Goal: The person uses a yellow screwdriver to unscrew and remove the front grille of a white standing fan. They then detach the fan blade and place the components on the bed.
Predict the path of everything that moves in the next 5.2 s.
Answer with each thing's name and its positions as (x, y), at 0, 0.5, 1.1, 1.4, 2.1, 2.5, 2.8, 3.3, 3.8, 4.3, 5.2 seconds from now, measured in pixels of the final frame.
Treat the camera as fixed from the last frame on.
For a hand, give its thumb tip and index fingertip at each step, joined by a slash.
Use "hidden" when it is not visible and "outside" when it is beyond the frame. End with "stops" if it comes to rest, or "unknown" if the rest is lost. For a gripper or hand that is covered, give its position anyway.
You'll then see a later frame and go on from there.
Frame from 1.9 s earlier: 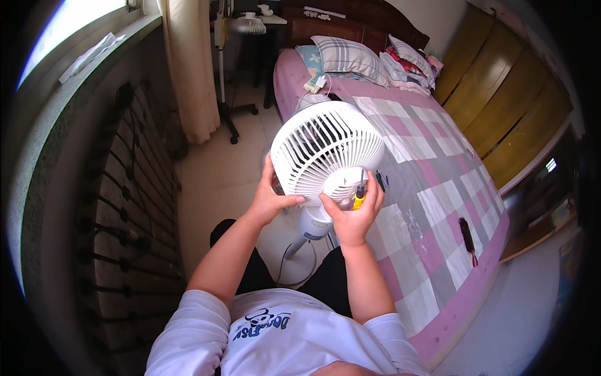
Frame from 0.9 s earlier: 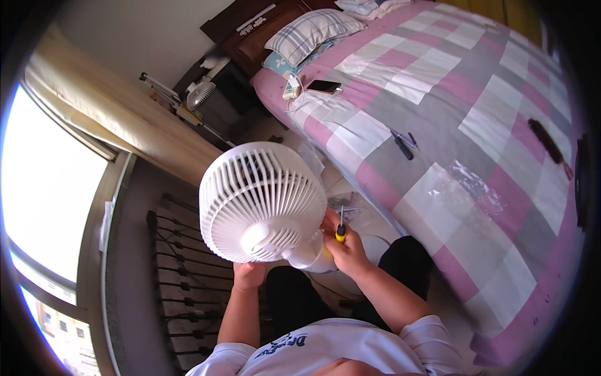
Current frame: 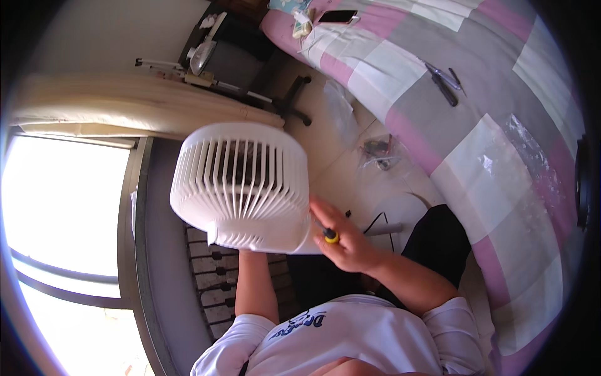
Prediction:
white standing fan: (252, 207) (265, 159) (280, 124) (279, 120) (284, 106) (293, 105) (296, 102) (321, 94) (339, 83) (368, 98) (347, 104)
yellow-handled screwdriver: (329, 234) (335, 172) (330, 155) (326, 147) (330, 124) (343, 112) (355, 109) (400, 116) (429, 116) (452, 143) (433, 150)
left hand: (226, 215)/(242, 193) (237, 195)/(247, 158) (248, 151)/(257, 134) (247, 145)/(258, 131) (254, 130)/(253, 121) (260, 123)/(257, 117) (270, 124)/(257, 116) (301, 146)/(283, 122) (309, 138)/(301, 117) (326, 168)/(318, 153) (330, 213)/(307, 203)
right hand: (317, 235)/(311, 199) (318, 187)/(319, 144) (318, 164)/(317, 127) (315, 159)/(314, 122) (318, 135)/(318, 104) (328, 126)/(329, 93) (339, 121)/(339, 88) (382, 125)/(386, 88) (408, 122)/(409, 85) (439, 130)/(434, 101) (427, 115)/(403, 103)

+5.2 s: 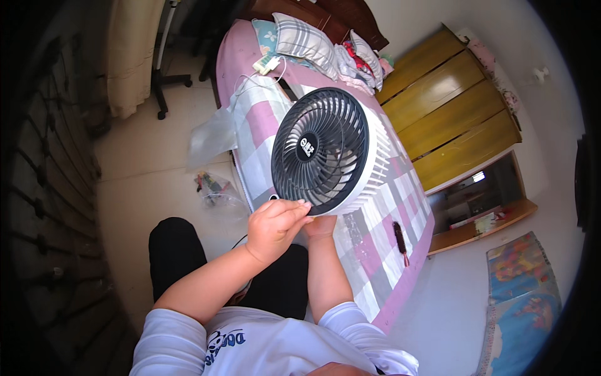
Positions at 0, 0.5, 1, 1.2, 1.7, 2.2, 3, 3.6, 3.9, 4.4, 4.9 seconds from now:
white standing fan: (327, 167) (310, 162) (277, 155) (264, 152) (227, 144) (225, 142) (233, 141) (270, 128) (274, 123) (285, 129) (306, 135)
yellow-handled screwdriver: (318, 212) (312, 211) (285, 219) (270, 221) (245, 220) (252, 212) (263, 203) (291, 176) (300, 165) (310, 159) (321, 168)
left hand: (308, 221)/(307, 208) (280, 186)/(278, 172) (265, 196)/(229, 129) (257, 189)/(220, 120) (201, 165)/(187, 124) (193, 159)/(183, 123) (209, 156)/(194, 117) (267, 145)/(226, 112) (281, 146)/(215, 115) (261, 147)/(239, 107) (223, 186)/(217, 167)
right hand: (332, 195)/(320, 181) (313, 197)/(312, 184) (271, 208)/(281, 192) (254, 211)/(265, 194) (230, 217)/(238, 194) (238, 209)/(242, 193) (248, 198)/(249, 186) (277, 167)/(286, 160) (286, 156)/(288, 152) (295, 151)/(299, 147) (314, 152)/(313, 150)

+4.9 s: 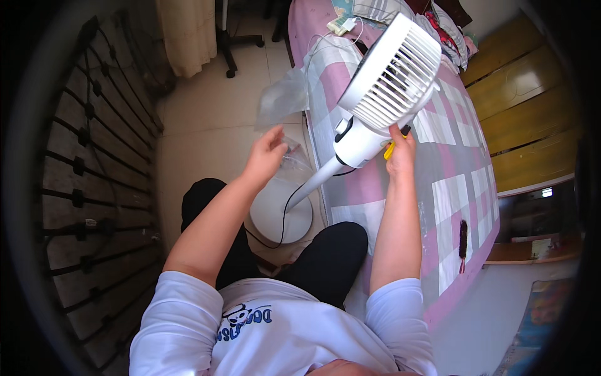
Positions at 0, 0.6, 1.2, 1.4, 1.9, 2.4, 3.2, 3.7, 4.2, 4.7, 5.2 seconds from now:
white standing fan: (383, 102) (405, 106) (417, 139) (416, 138) (403, 135) (359, 107) (270, 82) (248, 55) (231, 51) (210, 51) (211, 61)
yellow-handled screwdriver: (396, 141) (404, 154) hidden hidden hidden (379, 153) (286, 158) (278, 146) (276, 188) stops
left hand: (285, 146)/(281, 126) (278, 182)/(277, 174) (287, 187)/(287, 178) (286, 186)/(286, 178) (281, 188)/(281, 180) (292, 196)/(297, 177) (271, 132)/(256, 115) (252, 100)/(225, 82) (235, 80)/(211, 70) (204, 79)/(183, 69) (204, 94)/(181, 80)
right hand: (391, 122)/(390, 119) (416, 126)/(408, 118) (428, 143)/(416, 128) (426, 146)/(416, 133) (417, 139)/(410, 128) (366, 139)/(369, 134) (271, 147)/(287, 129) (264, 142)/(268, 118) (265, 187)/(262, 185) (265, 189)/(262, 186) (265, 184)/(258, 177)

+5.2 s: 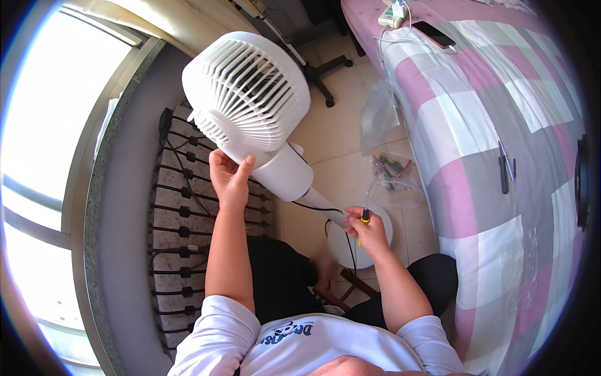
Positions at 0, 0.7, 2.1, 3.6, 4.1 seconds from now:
white standing fan: (255, 122) (279, 123) (282, 191) (360, 197) (373, 194)
yellow-handled screwdriver: (364, 217) (349, 160) (371, 262) (464, 253) (466, 258)
left hand: (250, 156)/(232, 148) (271, 167)/(253, 151) (273, 214)/(264, 187) (334, 234)/(320, 215) (347, 231)/(333, 213)
right hand: (349, 218)/(346, 211) (328, 149)/(343, 128) (345, 249)/(352, 248) (451, 232)/(461, 221) (467, 237)/(477, 205)

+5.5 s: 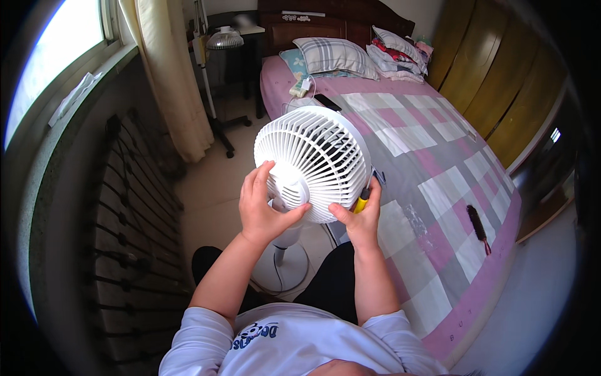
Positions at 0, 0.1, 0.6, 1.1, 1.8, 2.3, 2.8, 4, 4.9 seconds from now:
white standing fan: (305, 183) (306, 184) (306, 181) (306, 184) (307, 183) (307, 184) (308, 178) (315, 169) (316, 169)
yellow-handled screwdriver: (362, 200) (363, 198) (363, 197) (361, 197) (362, 198) (363, 196) (370, 189) (369, 202) (369, 205)
left hand: (302, 205)/(271, 162) (300, 205)/(270, 162) (296, 204)/(270, 160) (296, 207)/(268, 161) (301, 209)/(278, 164) (297, 205)/(284, 161) (302, 214)/(268, 168) (322, 197)/(283, 169) (326, 200)/(287, 159)
right hand: (331, 205)/(361, 174) (329, 204)/(360, 172) (329, 205)/(360, 171) (327, 207)/(357, 172) (329, 205)/(358, 172) (330, 202)/(358, 169) (345, 192)/(365, 162) (356, 186)/(372, 161) (361, 185)/(373, 161)

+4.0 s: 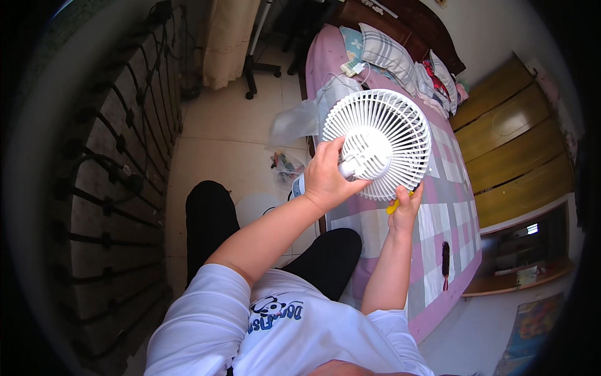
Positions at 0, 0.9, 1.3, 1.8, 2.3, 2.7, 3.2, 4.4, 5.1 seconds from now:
yellow-handled screwdriver: (398, 202) (396, 204) (395, 204) (404, 189) (399, 187) (400, 188) (401, 188) (398, 189) hidden
left hand: (365, 180)/(343, 138) (369, 185)/(362, 132) (356, 175)/(375, 135) (341, 168)/(368, 125) (333, 165)/(355, 118) (334, 165)/(357, 121) (336, 165)/(363, 124) (331, 166)/(356, 122) (337, 174)/(364, 132)
right hand: (399, 184)/(411, 169) (403, 185)/(411, 169) (402, 182)/(411, 168) (382, 176)/(407, 168) (375, 172)/(404, 165) (374, 176)/(403, 167) (377, 176)/(402, 167) (373, 178)/(398, 169) unknown

